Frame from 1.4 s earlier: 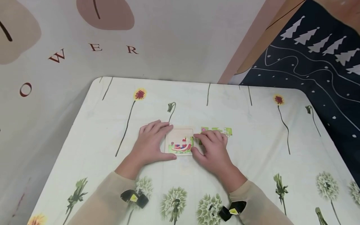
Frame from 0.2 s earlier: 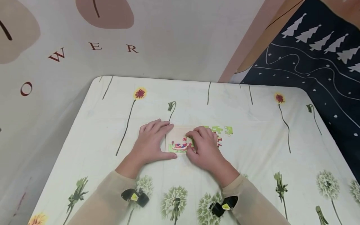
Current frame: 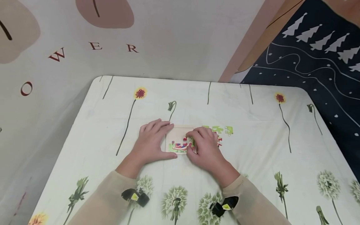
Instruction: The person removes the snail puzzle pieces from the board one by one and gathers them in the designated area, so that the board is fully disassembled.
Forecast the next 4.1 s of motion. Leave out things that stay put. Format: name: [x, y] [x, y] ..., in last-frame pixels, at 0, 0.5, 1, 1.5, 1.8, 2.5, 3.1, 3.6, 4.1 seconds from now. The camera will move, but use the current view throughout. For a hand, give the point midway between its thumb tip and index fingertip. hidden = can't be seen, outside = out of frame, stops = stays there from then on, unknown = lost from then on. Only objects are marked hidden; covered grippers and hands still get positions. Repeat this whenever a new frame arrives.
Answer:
snail face edge puzzle piece: [189, 140] [187, 138] [192, 139] [203, 136] [214, 136] [228, 140] [230, 141] stops
right hand: [183, 142] [183, 139] [191, 141] [202, 135] [212, 136] [228, 141] [229, 142] [226, 141] [194, 148]

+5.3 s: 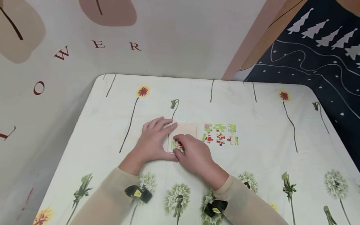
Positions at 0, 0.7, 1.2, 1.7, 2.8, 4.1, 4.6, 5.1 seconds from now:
green snail tail corner puzzle piece: [175, 145] [176, 146] [176, 146] [173, 151] [203, 149] [208, 151] [208, 150] hidden
right hand: [169, 144] [170, 145] [169, 145] [166, 151] [199, 153] [205, 153] [205, 153] [188, 146]

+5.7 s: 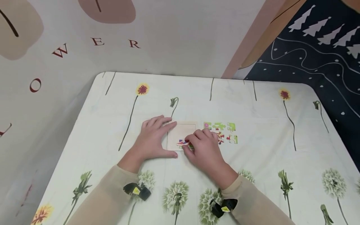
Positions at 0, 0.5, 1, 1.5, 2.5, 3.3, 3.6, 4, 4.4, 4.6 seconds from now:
striped snail shell puzzle piece: [183, 144] [183, 144] [183, 145] [184, 145] [194, 144] [213, 148] [219, 149] stops
right hand: [180, 144] [180, 145] [177, 146] [177, 147] [189, 147] [210, 151] [215, 153] stops

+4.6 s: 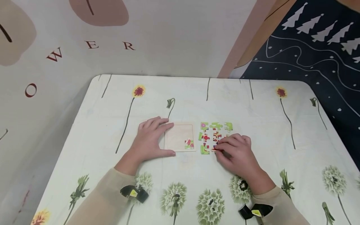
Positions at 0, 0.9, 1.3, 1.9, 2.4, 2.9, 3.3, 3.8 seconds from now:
green and pink corner puzzle piece: [190, 144] [190, 144] [189, 144] [190, 144] [190, 144] [201, 143] [223, 146] [231, 149]
right hand: [211, 151] [186, 147] [182, 145] [181, 145] [183, 145] [195, 147] [218, 152] [226, 153]

